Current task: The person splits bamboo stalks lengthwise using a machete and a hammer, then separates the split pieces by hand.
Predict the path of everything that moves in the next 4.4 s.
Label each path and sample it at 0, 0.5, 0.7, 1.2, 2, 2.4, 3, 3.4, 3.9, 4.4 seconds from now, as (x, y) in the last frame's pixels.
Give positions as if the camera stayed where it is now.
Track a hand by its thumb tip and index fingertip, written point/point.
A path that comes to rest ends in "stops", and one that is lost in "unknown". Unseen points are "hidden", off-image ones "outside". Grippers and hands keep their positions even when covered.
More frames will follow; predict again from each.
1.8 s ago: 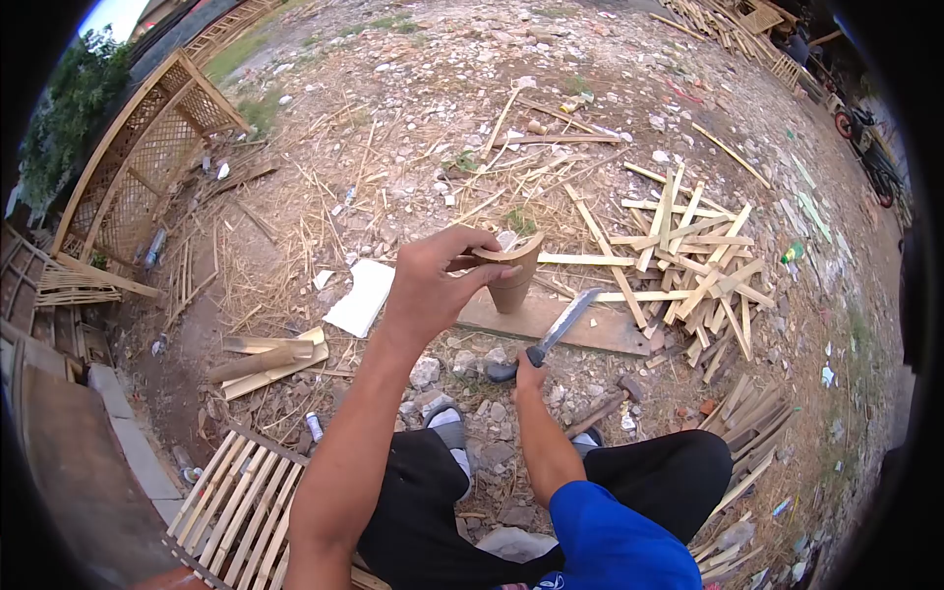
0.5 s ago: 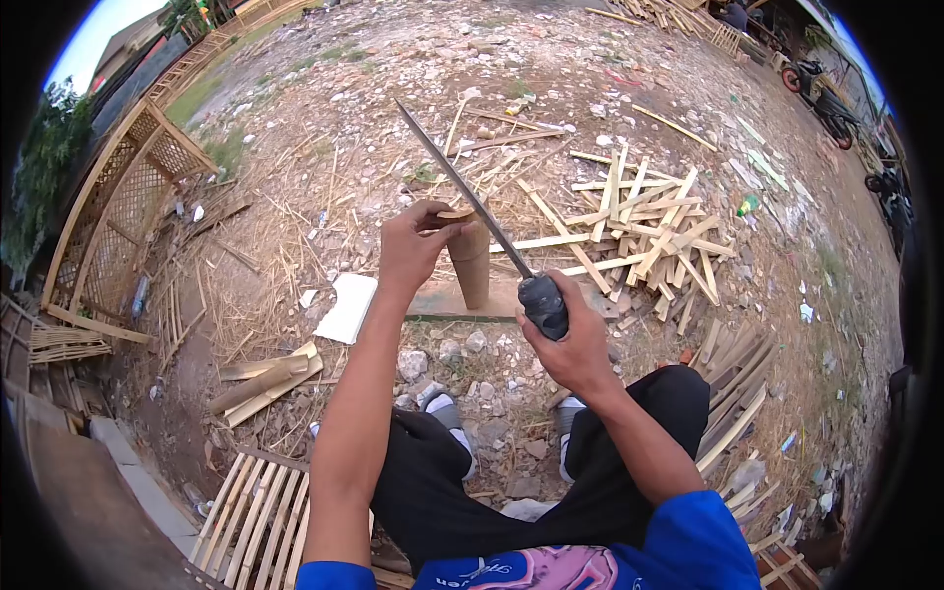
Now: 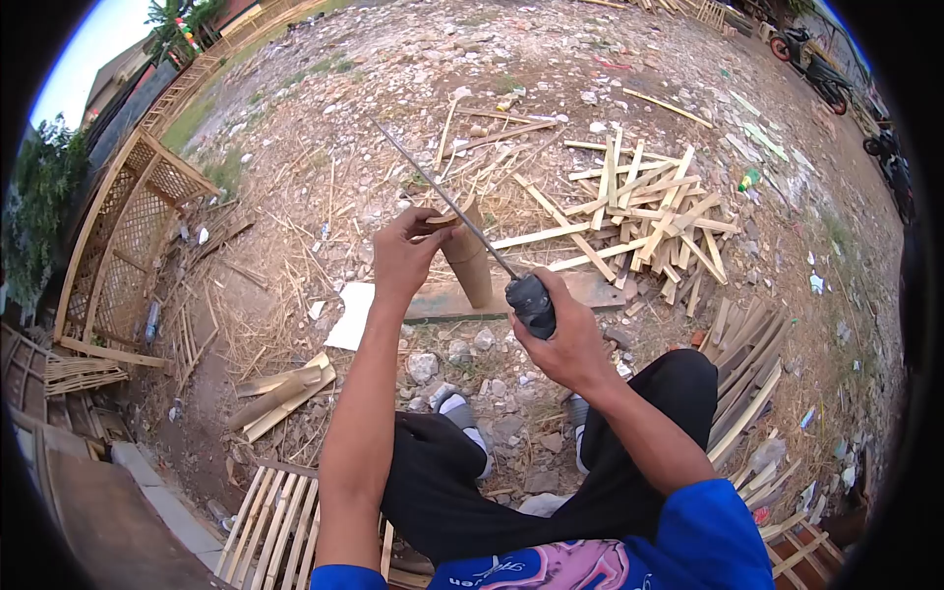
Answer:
black-handled machete: (475, 230) (467, 233) (474, 233) (471, 235) (474, 228) (475, 215) (481, 214) (449, 230) (419, 222) (435, 220)
wooden-handled hammer: (608, 339) (608, 339) (608, 339) (608, 339) (608, 339) (608, 339) (608, 339) (608, 339) (600, 359) (604, 357)
brown bamboo piece: (469, 258) (470, 259) (469, 259) (470, 258) (463, 252) (457, 244) (474, 240) (467, 229) (451, 231) (461, 222)
left hand: (454, 232)/(439, 218) (453, 233)/(439, 222) (453, 232)/(439, 220) (458, 239)/(439, 216) (474, 262)/(457, 241) (463, 247)/(450, 240) (464, 247)/(433, 230) (471, 285)/(467, 281) (443, 270)/(441, 273) (458, 271)/(452, 273)
right hand: (517, 318)/(532, 274) (511, 322)/(526, 279) (511, 320)/(528, 275) (511, 323)/(527, 276) (511, 319)/(527, 274) (517, 318)/(533, 267) (516, 313)/(532, 265) (453, 345)/(474, 268) (567, 369)/(584, 365) (585, 367)/(604, 373)

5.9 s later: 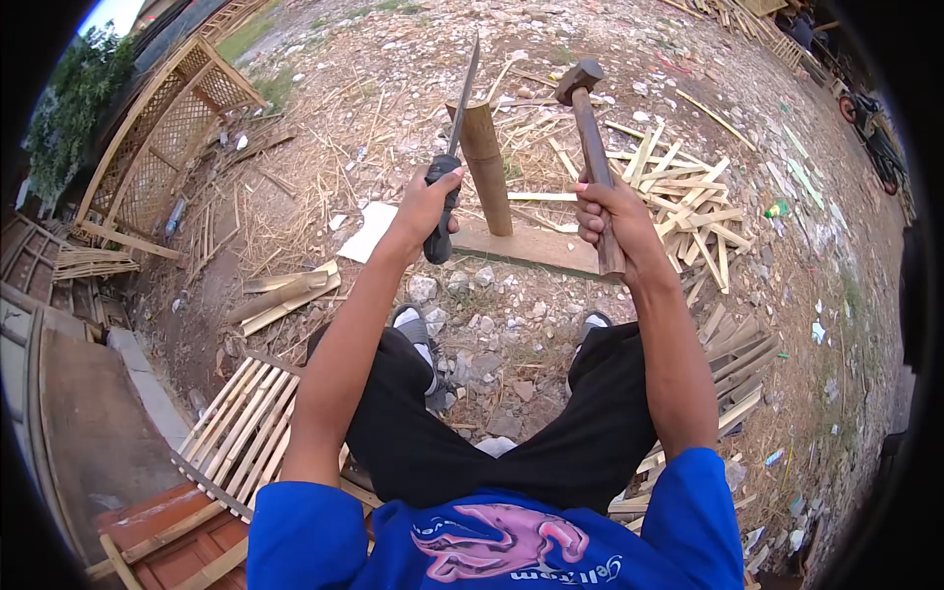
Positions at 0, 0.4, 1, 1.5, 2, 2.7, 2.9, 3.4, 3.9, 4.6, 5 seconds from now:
black-handled machete: (453, 145) (462, 147) (462, 146) (455, 146) (463, 145) (466, 153) (469, 151) (473, 154) (472, 157) stops
wooden-handled hammer: (593, 155) (573, 131) (540, 70) (517, 112) (505, 105) (527, 121) (522, 111) (527, 100) (527, 65) (521, 110) (516, 85)
brown bamboo piece: (485, 167) (473, 157) (463, 142) (456, 143) (462, 139) (465, 143) (468, 139) (467, 148) stops
left hand: (460, 169)/(452, 179) (479, 172)/(471, 181) (473, 175)/(460, 189) (466, 176)/(455, 191) (473, 176)/(460, 189) (477, 183)/(462, 194) (480, 181)/(465, 191) (482, 183)/(463, 192) (481, 186)/(465, 198) stops
right hand: (579, 186)/(580, 181) (561, 142)/(562, 160) (542, 97)/(565, 125) (536, 135)/(562, 147) (522, 129)/(548, 139) (540, 149)/(562, 163) (536, 141)/(557, 156) (530, 135)/(550, 151) (530, 96)/(557, 114) (532, 128)/(554, 131) (534, 107)/(559, 119)

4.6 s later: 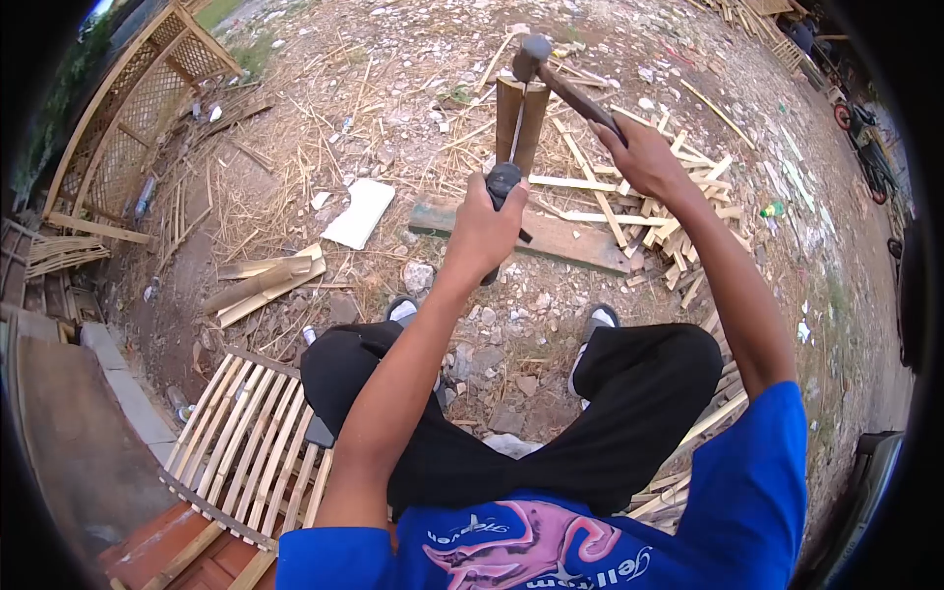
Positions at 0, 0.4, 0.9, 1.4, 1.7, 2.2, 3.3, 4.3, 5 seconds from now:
black-handled machete: (512, 150) (511, 153) (512, 152) (509, 154) (506, 157) (512, 167) (506, 173) (506, 177) (517, 182)
wooden-handled hammer: (578, 100) (580, 71) (625, 81) (610, 72) (579, 123) (570, 142) (583, 155) (584, 126) (582, 126)
left hand: (523, 185)/(499, 198) (522, 188)/(496, 198) (523, 187)/(497, 197) (521, 188)/(493, 198) (518, 191)/(491, 197) (521, 195)/(495, 206) (512, 205)/(486, 212) (513, 206)/(489, 216) (524, 211)/(496, 219)
right hand: (591, 123)/(606, 127) (600, 101)/(617, 117) (625, 126)/(613, 132) (623, 115)/(625, 133) (598, 154)/(611, 165) (586, 170)/(604, 183) (600, 170)/(615, 181) (594, 146)/(611, 166) (591, 145)/(604, 166)

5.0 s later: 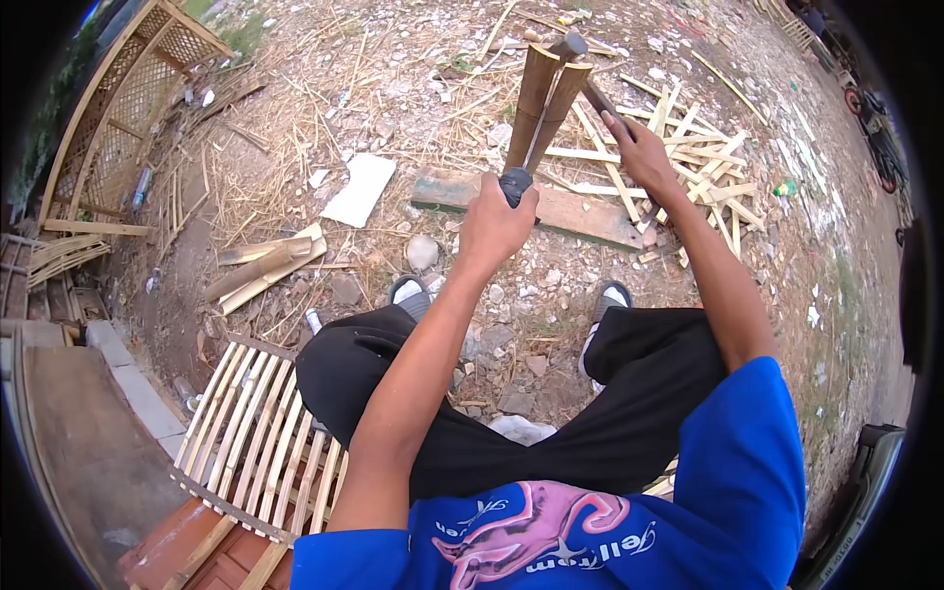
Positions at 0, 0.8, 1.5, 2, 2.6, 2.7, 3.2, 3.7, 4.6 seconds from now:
black-handled machete: (527, 156) (528, 158) (544, 168) (520, 172) (517, 175) (516, 175) (518, 177) (518, 174) (518, 198)
wooden-handled hammer: (596, 96) (583, 252) stops
brown bamboo piece: (541, 115) (532, 104) (533, 133) (528, 127) (527, 133) (526, 133) (529, 137) (519, 135) (495, 151)
left hand: (536, 189)/(504, 197) (534, 167)/(533, 186) (541, 116)/(509, 69) (513, 71)/(507, 65) (512, 71)/(502, 65) (515, 70)/(500, 59) (520, 71)/(505, 63) (510, 76)/(491, 62) (501, 103)/(484, 83)
right hand: (608, 117)/(620, 140) (577, 252)/(589, 257) (534, 228)/(547, 220) (531, 225)/(542, 200) (529, 223)/(541, 197) (532, 223)/(541, 208) (534, 225)/(536, 210) (536, 224)/(535, 210) (537, 245)/(540, 237)

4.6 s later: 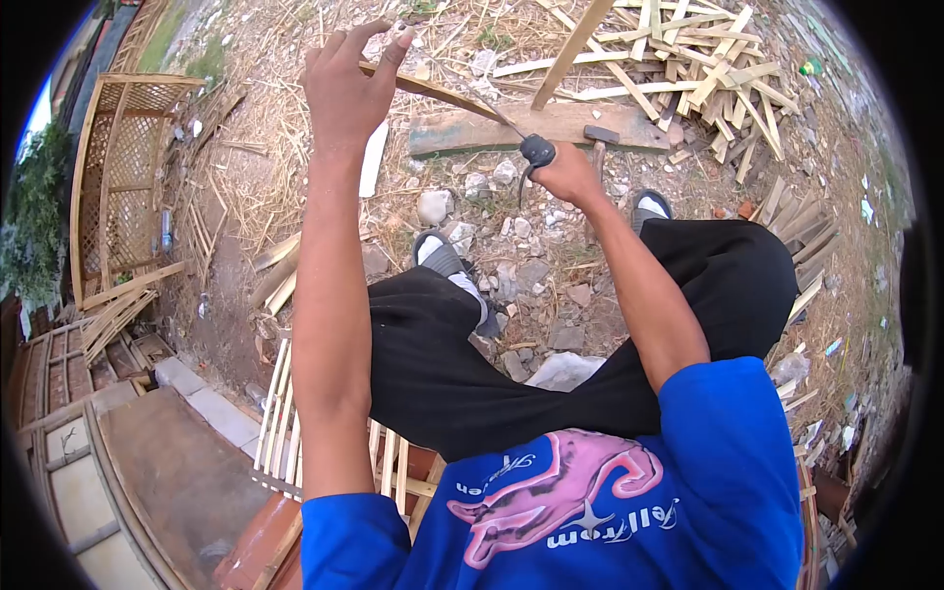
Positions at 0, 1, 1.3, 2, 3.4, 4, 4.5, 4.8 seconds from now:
black-handled machete: (509, 124) (546, 176) stops
brown bamboo piece: (428, 91) (416, 82) (412, 84) (418, 88) (445, 123) (504, 65) (759, 260) (782, 259)
narrow split bamboo strip: (572, 49) (572, 49) (572, 49) (565, 27) (794, 356) (827, 423) stops
left hand: (409, 39)/(386, 27) (348, 65)/(295, 25) (341, 75)/(310, 49) (346, 107)/(325, 69) (358, 72)/(349, 64) (205, 91)/(203, 47) (497, 77)/outside (787, 284)/(749, 93)
right hand: (534, 172)/(539, 162) (556, 186)/(571, 181) (535, 97)/(543, 91) (517, 54)/(527, 55) (751, 380)/(762, 379) (787, 324)/(806, 317) (813, 366)/(853, 353) (756, 378)/(775, 368)

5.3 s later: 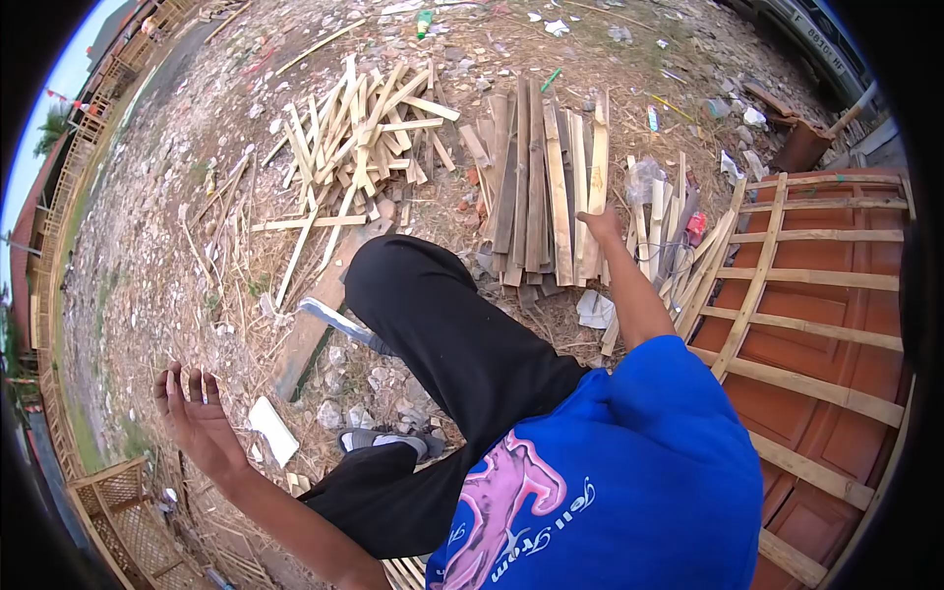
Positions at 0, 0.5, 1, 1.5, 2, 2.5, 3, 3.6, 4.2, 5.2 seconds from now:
brown bamboo piece: (597, 180) (573, 196) (573, 196) (573, 196) hidden hidden hidden hidden hidden hidden
wide curved bamboo slat: hidden hidden hidden hidden (305, 543) (305, 543) (305, 543) (301, 538) (277, 549) (212, 434)
left hand: (169, 388)/(163, 372) (169, 394)/(163, 381) (168, 397)/(163, 382) (158, 411)/(153, 394) (144, 485)/(142, 477) (202, 496)/(199, 492) (316, 496)/(309, 499) (307, 508)/(301, 507) (271, 539)/(274, 541) (163, 477)/(145, 467)
right hand: (581, 218)/(599, 210) (562, 369)/(560, 356) (594, 403)/(597, 394) (612, 420)/(606, 410) (352, 277)/(342, 269) (381, 329)/(369, 325) (359, 359)/(358, 370) (349, 344)/(345, 337) (331, 342)/(324, 337) (265, 396)/(231, 373)

